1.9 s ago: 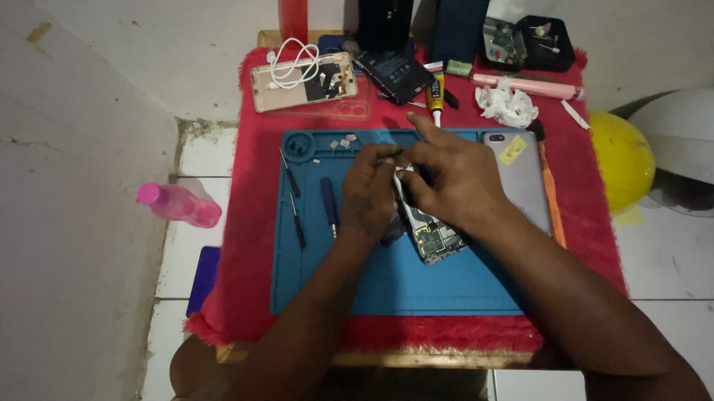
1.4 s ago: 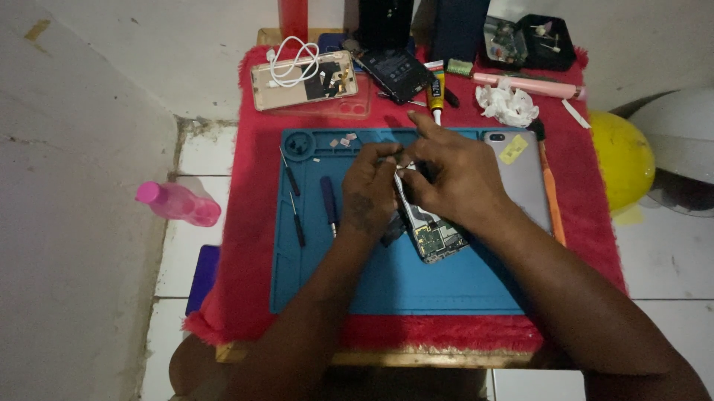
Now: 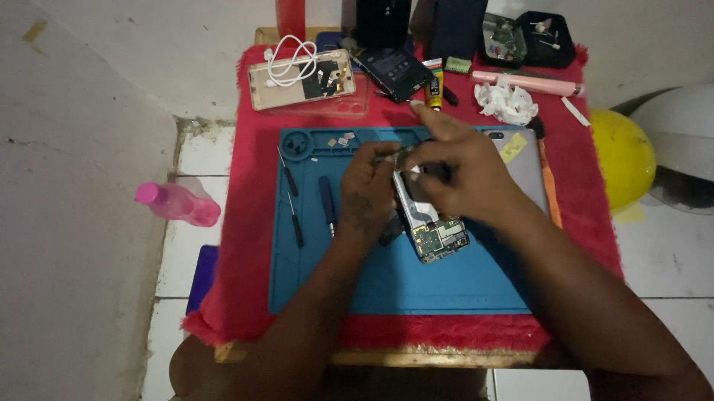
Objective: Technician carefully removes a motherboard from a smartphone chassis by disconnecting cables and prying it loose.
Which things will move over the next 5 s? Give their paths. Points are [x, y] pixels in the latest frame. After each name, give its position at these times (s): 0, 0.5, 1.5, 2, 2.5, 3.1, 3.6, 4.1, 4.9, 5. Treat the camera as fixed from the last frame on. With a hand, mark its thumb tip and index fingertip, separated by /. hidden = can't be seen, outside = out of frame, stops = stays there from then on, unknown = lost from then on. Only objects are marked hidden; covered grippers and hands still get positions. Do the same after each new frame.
opened smartphone chassis: [425, 205] [431, 203] [430, 203] [421, 195] [420, 194] [418, 193] [403, 158] [441, 184] [419, 174] [419, 173]
small green circuit board: [406, 155] [416, 154] [421, 153] [458, 150] [481, 179] [471, 180] hidden hidden hidden hidden
left hand: [385, 160]/[401, 147] [387, 160]/[398, 144] [387, 157]/[402, 142] [375, 157]/[383, 133] [382, 162]/[383, 131] [373, 154]/[368, 128] [345, 148]/[329, 122] [427, 180]/[425, 149] [415, 172]/[407, 147] [415, 170]/[407, 144]
right hand: [414, 177]/[408, 166] [426, 146]/[422, 131] [422, 158]/[423, 148] [468, 153]/[470, 146] [496, 164]/[487, 163] [478, 127]/[463, 123] [450, 173]/[435, 108] [452, 134]/[463, 67] [422, 161]/[415, 142] [422, 158]/[415, 141]

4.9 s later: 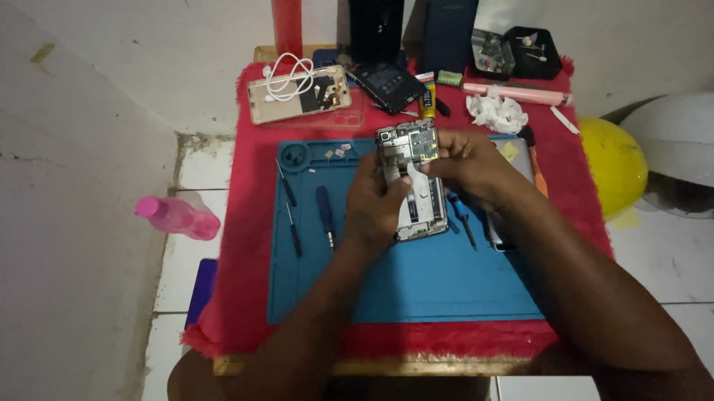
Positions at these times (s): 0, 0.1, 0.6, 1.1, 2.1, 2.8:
opened smartphone chassis: [413, 182] [412, 181] [411, 181] [415, 182] [414, 186] [408, 196]
left hand: [408, 179]/[400, 156] [409, 178]/[401, 152] [405, 176]/[398, 146] [410, 180]/[400, 142] [410, 175]/[395, 140] [403, 175]/[404, 154]
right hand: [415, 169]/[408, 151] [415, 166]/[408, 150] [419, 164]/[413, 152] [427, 148]/[423, 156] [423, 153]/[420, 163] [433, 146]/[427, 125]

